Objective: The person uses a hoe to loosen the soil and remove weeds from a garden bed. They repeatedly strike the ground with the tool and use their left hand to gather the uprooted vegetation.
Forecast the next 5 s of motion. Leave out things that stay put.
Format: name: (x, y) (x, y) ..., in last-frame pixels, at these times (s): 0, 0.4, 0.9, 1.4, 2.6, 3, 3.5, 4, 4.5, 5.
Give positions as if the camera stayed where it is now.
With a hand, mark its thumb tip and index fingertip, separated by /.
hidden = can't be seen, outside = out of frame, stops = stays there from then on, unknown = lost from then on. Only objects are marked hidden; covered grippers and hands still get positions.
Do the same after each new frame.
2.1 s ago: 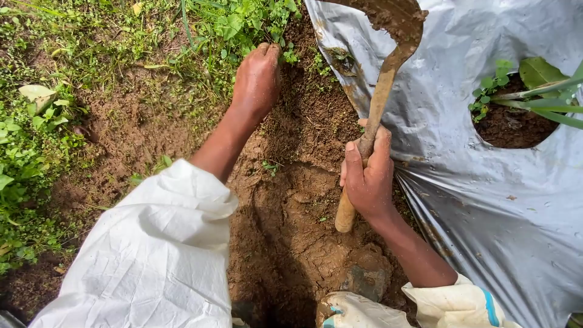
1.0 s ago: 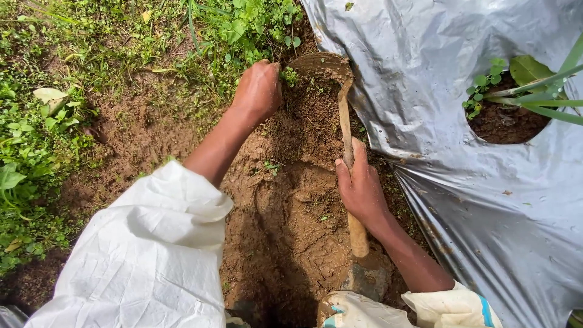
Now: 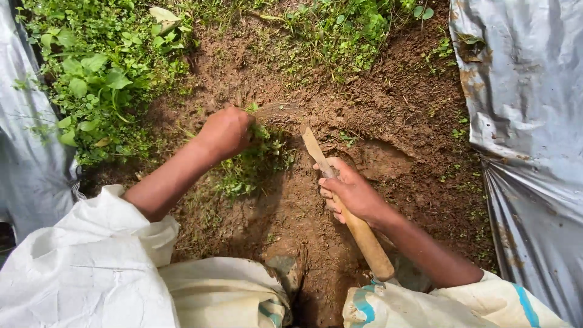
curved hand hoe with wooden handle: (319, 157) (305, 160) (310, 161) (425, 112) (439, 94) (435, 102) (434, 102) (433, 108) (418, 108) (411, 103)
bunch of uprooted green weeds: (251, 159) (242, 154) (236, 144) (243, 138) stops
left hand: (243, 137)/(246, 134) (235, 161)/(233, 147) (263, 166)/(260, 143) (262, 162)/(255, 127) (259, 165)/(259, 145) stops
right hand: (338, 182)/(333, 160) (315, 193)/(323, 170) (319, 188)/(323, 167) (406, 147)/(418, 129) (409, 118)/(426, 101) (407, 131)/(420, 113) (404, 132)/(416, 115) (400, 141)/(416, 124) (391, 132)/(405, 115) (385, 131)/(402, 113)

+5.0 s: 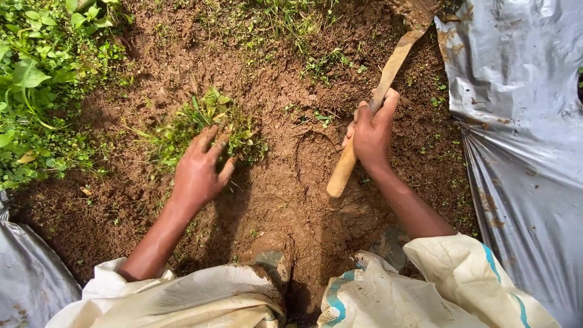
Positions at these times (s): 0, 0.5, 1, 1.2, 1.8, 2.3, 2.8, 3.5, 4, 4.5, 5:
curved hand hoe with wooden handle: (389, 75) (359, 91) (366, 87) (354, 99) (367, 97) (308, 148) (296, 154) (370, 104) (371, 103) (360, 113) (325, 140)
left hand: (229, 162)/(225, 139) (228, 161)/(225, 138) (227, 161)/(225, 138) (228, 160)/(225, 138) (227, 160)/(224, 139) (228, 153)/(219, 122) (259, 140)/(258, 116) (248, 145)/(243, 122) (247, 150)/(242, 116) (252, 151)/(244, 115) (249, 151)/(247, 118)
right hand: (364, 108)/(380, 87) (349, 121)/(362, 101) (356, 116)/(374, 96) (345, 129)/(361, 110) (349, 130)/(367, 111) (308, 175)/(319, 154) (300, 186)/(307, 159) (358, 137)/(377, 114) (359, 135)/(379, 115) (351, 143)/(369, 122) (324, 168)/(334, 148)

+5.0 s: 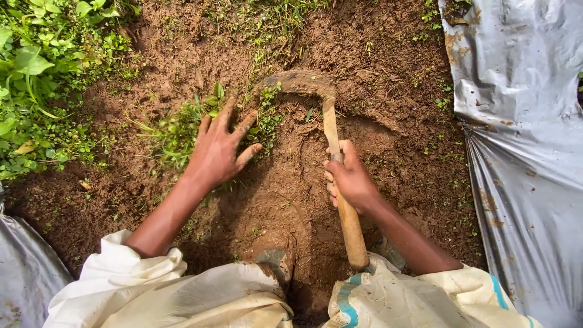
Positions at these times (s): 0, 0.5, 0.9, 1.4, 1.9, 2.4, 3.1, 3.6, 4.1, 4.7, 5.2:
curved hand hoe with wooden handle: (332, 138) (315, 147) (359, 103) (356, 54) (354, 55) (370, 37) (355, 51) (353, 52) (338, 63) (336, 68) (349, 59)
tuft of long grass: hidden hidden hidden (277, 20) (277, 20) (277, 20) (277, 20) (277, 20) (272, 34) (271, 42) (269, 46)
left hand: (256, 147)/(255, 114) (261, 141)/(250, 126) (249, 150)/(238, 150) (259, 149)/(259, 122) (260, 146)/(258, 119) (259, 144)/(260, 118) (261, 146)/(257, 123) (259, 144)/(255, 124) (258, 145)/(254, 125) (257, 144)/(254, 124) (258, 143)/(257, 121)
right hand: (331, 166)/(340, 147) (320, 176)/(331, 150) (351, 138)/(353, 119) (344, 85)/(353, 77) (350, 86)/(355, 76) (358, 61)/(366, 54) (348, 83)/(366, 62) (344, 87)/(363, 66) (335, 97)/(355, 73) (341, 102)/(354, 78) (349, 89)/(354, 72)

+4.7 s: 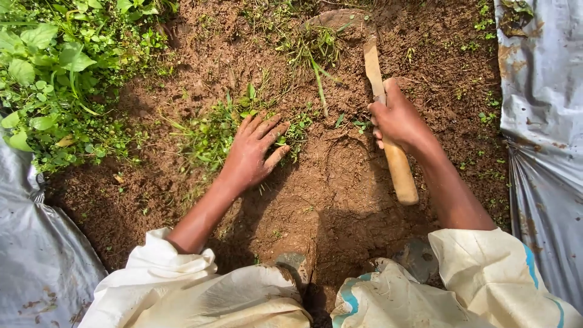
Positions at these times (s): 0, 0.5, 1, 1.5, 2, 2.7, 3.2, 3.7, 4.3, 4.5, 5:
curved hand hoe with wooden handle: (374, 76) (390, 68) (391, 71) (373, 100) (360, 141) (353, 147) (401, 95) (350, 154) (343, 153) (377, 120) (344, 157)
tuft of long grass: (310, 47) (307, 51) (307, 51) (309, 60) (296, 87) (280, 96) hidden hidden hidden hidden hidden
left hand: (287, 149)/(284, 129) (289, 148)/(287, 126) (287, 148)/(288, 126) (287, 150)/(288, 126) (281, 148)/(281, 123) (281, 141)/(282, 112) (289, 140)/(276, 117) (285, 141)/(274, 117) (276, 137)/(266, 115) stops
right hand: (378, 112)/(392, 86) (388, 99)/(393, 81) (386, 106)/(403, 84) (380, 131)/(391, 106) (372, 168)/(379, 144) (360, 184)/(365, 159) (390, 125)/(398, 101) (351, 181)/(364, 156) (339, 186)/(356, 156) (365, 154)/(380, 131) (346, 188)/(354, 163)

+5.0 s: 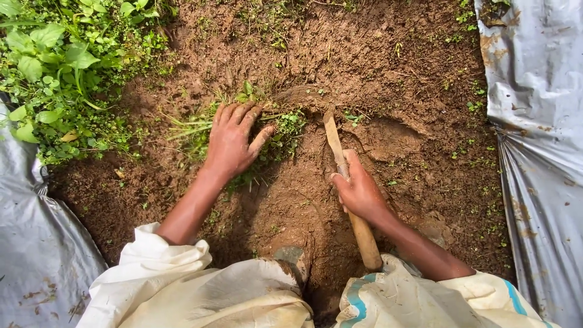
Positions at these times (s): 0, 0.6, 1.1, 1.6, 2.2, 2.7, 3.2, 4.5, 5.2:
curved hand hoe with wooden handle: (336, 149) (350, 144) (382, 130) (410, 147) (411, 154) (407, 134) (407, 89) (340, 49) (336, 59)
left hand: (269, 131)/(259, 112) (269, 130)/(259, 111) (261, 131)/(261, 116) (255, 133)/(255, 117) (256, 133)/(255, 116) (205, 161)/(193, 140) (200, 145)/(158, 122) (261, 124)/(248, 97) (261, 132)/(244, 102)
right hand: (339, 178)/(346, 154) (347, 169)/(349, 152) (385, 168)/(389, 141) (416, 184)/(417, 168) (421, 197)/(421, 185) (406, 173)/(408, 145) (408, 130)/(405, 110) (328, 76)/(330, 64) (327, 89)/(331, 73)

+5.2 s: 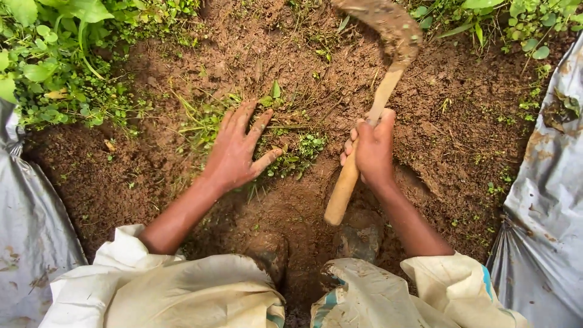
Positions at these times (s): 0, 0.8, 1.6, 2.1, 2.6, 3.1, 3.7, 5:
curved hand hoe with wooden handle: (381, 98) (362, 94) (345, 109) (325, 144) (374, 102) (339, 144) (378, 79) (362, 67)
left hand: (280, 150)/(270, 109) (276, 145)/(268, 110) (276, 147)/(269, 113) (274, 137)/(267, 102) (276, 133)/(261, 106) (275, 130)/(268, 92) (268, 131)/(249, 96) (268, 136)/(250, 107)
right hand: (361, 126)/(369, 108) (354, 116)/(358, 100) (339, 138)/(343, 122) (331, 173)/(330, 156) (366, 135)/(365, 120) (341, 177)/(342, 156) (364, 113)/(370, 91) (353, 100)/(366, 76)

